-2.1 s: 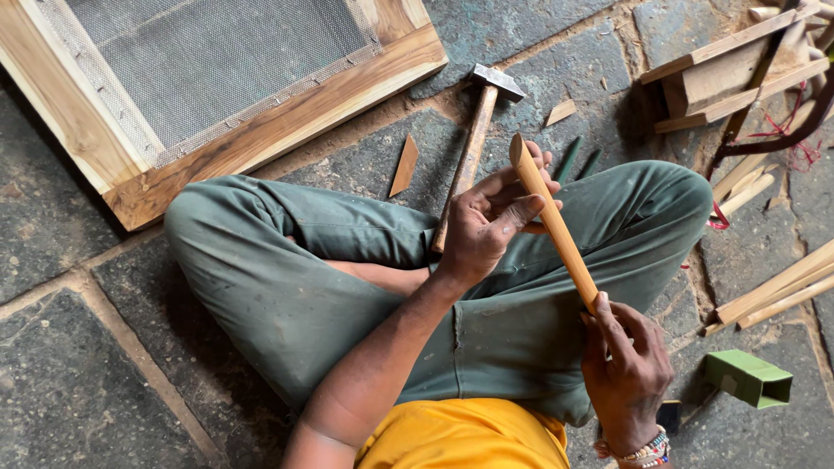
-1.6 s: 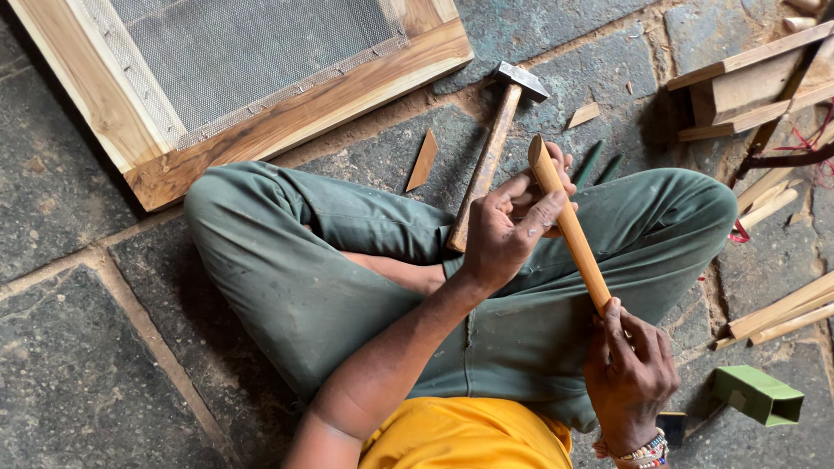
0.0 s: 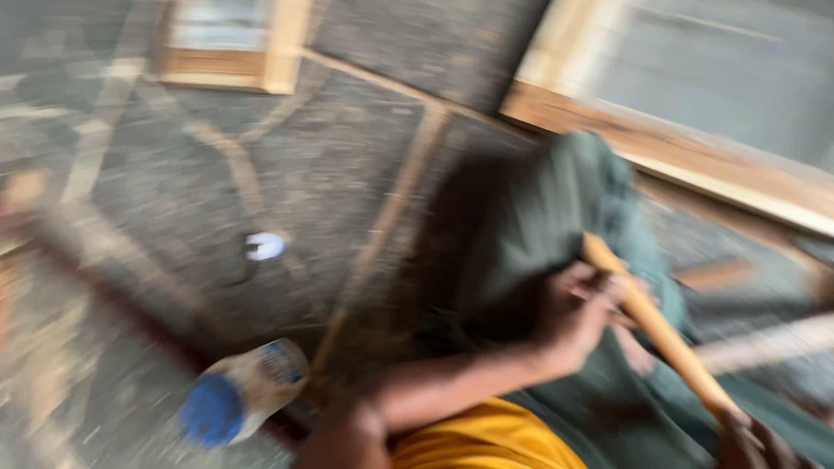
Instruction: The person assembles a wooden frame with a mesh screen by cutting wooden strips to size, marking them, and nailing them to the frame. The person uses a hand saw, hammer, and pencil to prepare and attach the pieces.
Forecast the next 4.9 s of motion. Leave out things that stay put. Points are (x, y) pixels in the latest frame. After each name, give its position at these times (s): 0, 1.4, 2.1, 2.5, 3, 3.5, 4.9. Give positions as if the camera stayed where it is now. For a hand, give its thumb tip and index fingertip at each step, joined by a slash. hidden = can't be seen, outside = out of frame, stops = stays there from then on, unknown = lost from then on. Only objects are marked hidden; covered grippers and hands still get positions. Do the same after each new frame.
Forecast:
short mitred wooden strip: (658, 328) (581, 289) (582, 288) (581, 288) (601, 299) (642, 329) (647, 344)
long wooden strip: hidden (720, 449) (722, 446) (717, 435) (746, 455) (665, 391) (695, 434)
left hand: (620, 283)/(626, 278) (528, 236)/(540, 221) (516, 230)/(524, 210) (519, 243)/(530, 236) (676, 352)/(668, 351) (646, 369)/(653, 353) (625, 363)/(642, 347)

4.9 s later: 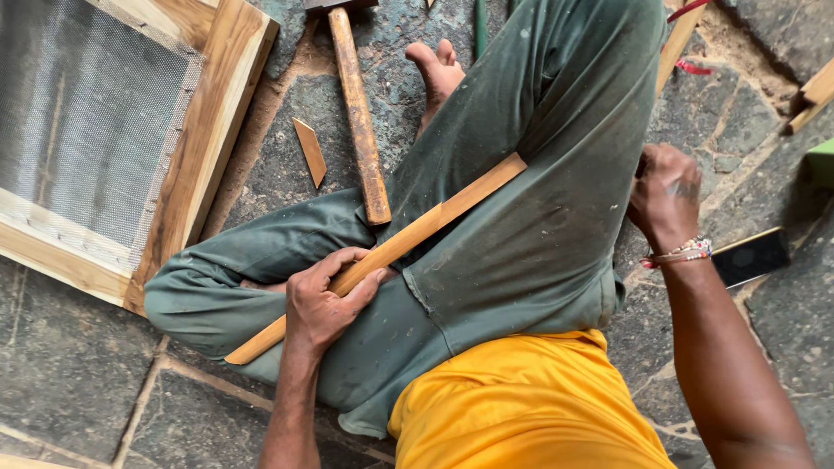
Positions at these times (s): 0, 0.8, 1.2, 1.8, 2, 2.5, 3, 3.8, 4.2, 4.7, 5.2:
short mitred wooden strip: (336, 287) (337, 285) (341, 286) (343, 289) (344, 288) (325, 251) (284, 162) (250, 186) stops
long wooden strip: (456, 206) (455, 207) (457, 205) (458, 205) (455, 205) (405, 175) (305, 188) outside outside outside outside
pen with pink cap: hidden (596, 259) (495, 263) (501, 266) (511, 266) (723, 146) (657, 158) hidden hidden hidden hidden
left hand: (380, 271)/(366, 252) (380, 270)/(367, 252) (382, 272)/(366, 253) (383, 272)/(366, 251) (383, 272)/(366, 252) (341, 250)/(336, 236) (288, 147)/(272, 140) outside outside outside outside
right hand: (621, 160)/(639, 173) (543, 230)/(545, 216) (461, 241)/(459, 223) (465, 251)/(462, 233) (464, 249)/(462, 234) (716, 142)/(693, 147) (636, 164)/(649, 185) outside outside outside outside

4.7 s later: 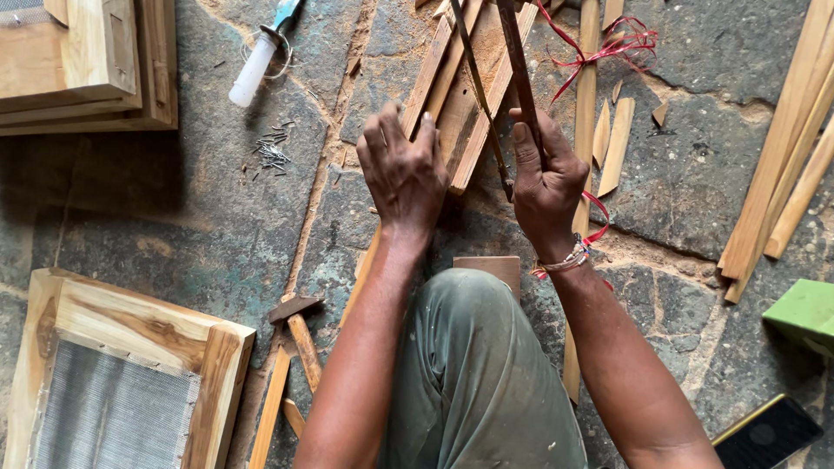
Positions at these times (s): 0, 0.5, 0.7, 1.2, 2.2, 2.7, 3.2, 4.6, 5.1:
short mitred wooden strip: (270, 409) (270, 409) (270, 409) (270, 409) (270, 409) (274, 379) (277, 355) (402, 466) (419, 450)
long wooden strip: (407, 163) (411, 151) (413, 150) (429, 145) (626, 351) (684, 196) stops
long wooden strip: (777, 141) (777, 141) (777, 141) (777, 141) (777, 141) (763, 126) (740, 141) outside outside
dark metal-framed hand saw: (503, 78) (503, 76) (503, 75) (501, 71) (491, 211) stops
left hand: (432, 134)/(423, 121) (423, 128)/(417, 132) (423, 127)/(419, 131) (393, 237)/(374, 221) (507, 449)/(483, 402) unknown
right hand: (519, 129)/(518, 112) (519, 133)/(519, 114) (519, 133)/(519, 115) (519, 132)/(518, 117) (581, 352)/(549, 311) (699, 213)/(732, 213) (677, 266)/(672, 249) outside (462, 462)/(464, 440)

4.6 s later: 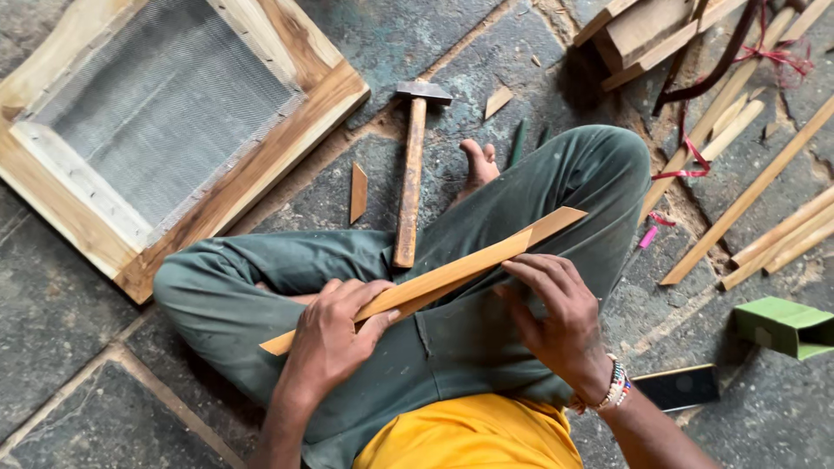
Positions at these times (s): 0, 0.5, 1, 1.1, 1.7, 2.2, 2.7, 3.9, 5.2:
short mitred wooden strip: (397, 294) (447, 281) (454, 201) (477, 183) (453, 273) (464, 281) (472, 293) (514, 328) (519, 220)
long wooden strip: (450, 285) (464, 280) (499, 275) (499, 275) (442, 293) (405, 330) (507, 288) (539, 332) hidden
left hand: (395, 315)/(391, 284) (439, 301)/(428, 270) (478, 261)/(489, 237) (513, 260)/(492, 200) (480, 270)/(473, 236) (500, 278)/(489, 248) (486, 286)/(485, 256) (498, 350)/(500, 303) (491, 198)/(508, 148)
right hand: (506, 286)/(513, 262) (542, 258)/(556, 242) (482, 313)/(485, 289) (460, 325)/(462, 306) (513, 263)/(507, 253) (519, 262)/(513, 257) (503, 277)/(485, 258) (567, 341)/(556, 301) (557, 303)/(522, 272)

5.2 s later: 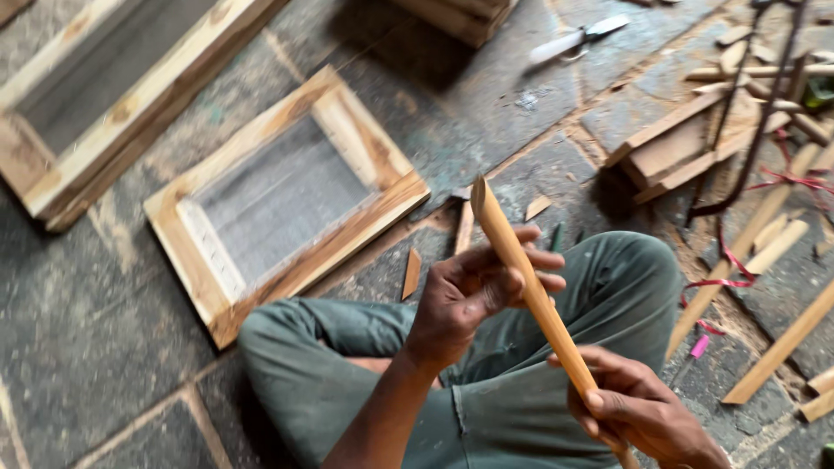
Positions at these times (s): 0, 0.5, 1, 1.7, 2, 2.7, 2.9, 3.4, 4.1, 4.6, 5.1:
short mitred wooden strip: (537, 293) (489, 312) (485, 310) (484, 307) (485, 308) (485, 311) (485, 311) (487, 311) (479, 306) (469, 306) (466, 305)
left hand: (514, 274)/(531, 238) (464, 316)/(466, 271) (459, 317)/(458, 267) (460, 316)/(460, 267) (461, 317)/(461, 268) (460, 319)/(458, 272) (459, 320)/(458, 272) (458, 316)/(458, 272) (454, 305)/(452, 271) (443, 299)/(447, 269) (442, 304)/(439, 271)
right hand: (590, 392)/(557, 358) (569, 390)/(561, 354) (568, 387)/(559, 352) (564, 385)/(555, 348) (565, 385)/(558, 350) (565, 388)/(559, 352) (564, 388)/(558, 351) (568, 389)/(559, 355) (556, 389)/(550, 356) (543, 385)/(541, 352) (546, 376)/(542, 343)

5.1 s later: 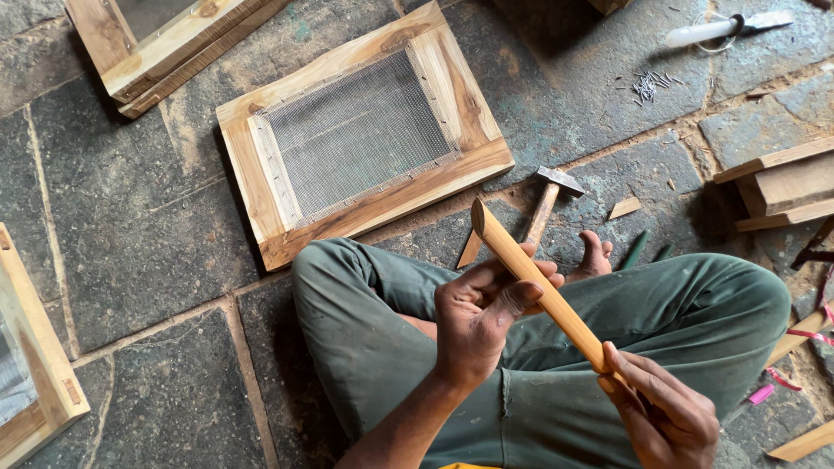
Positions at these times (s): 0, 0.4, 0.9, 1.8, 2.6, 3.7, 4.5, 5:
short mitred wooden strip: (545, 292) (542, 293) (499, 318) (483, 348) (488, 356) (496, 359) (479, 360) (478, 357)
long wooden strip: hidden hidden (560, 350) (632, 376) (614, 374) (616, 379) (625, 385) (605, 382)
pen with pink cap: (752, 400) (752, 400) (752, 400) (752, 400) (752, 400) (752, 400) (752, 400) (766, 414)
left hand: (534, 286)/(534, 250) (532, 290)/(532, 255) (438, 296)/(445, 282) (407, 336)/(410, 323) (445, 363)/(443, 342) (522, 345)/(525, 349) (504, 364)/(508, 354) (496, 361)/(499, 353)
right hand: (606, 384)/(612, 350) (612, 386)/(612, 351) (563, 359)/(543, 326) (534, 385)/(518, 342) (538, 391)/(512, 348) (536, 396)/(515, 360) (713, 414)/(721, 429) (709, 426)/(717, 440)

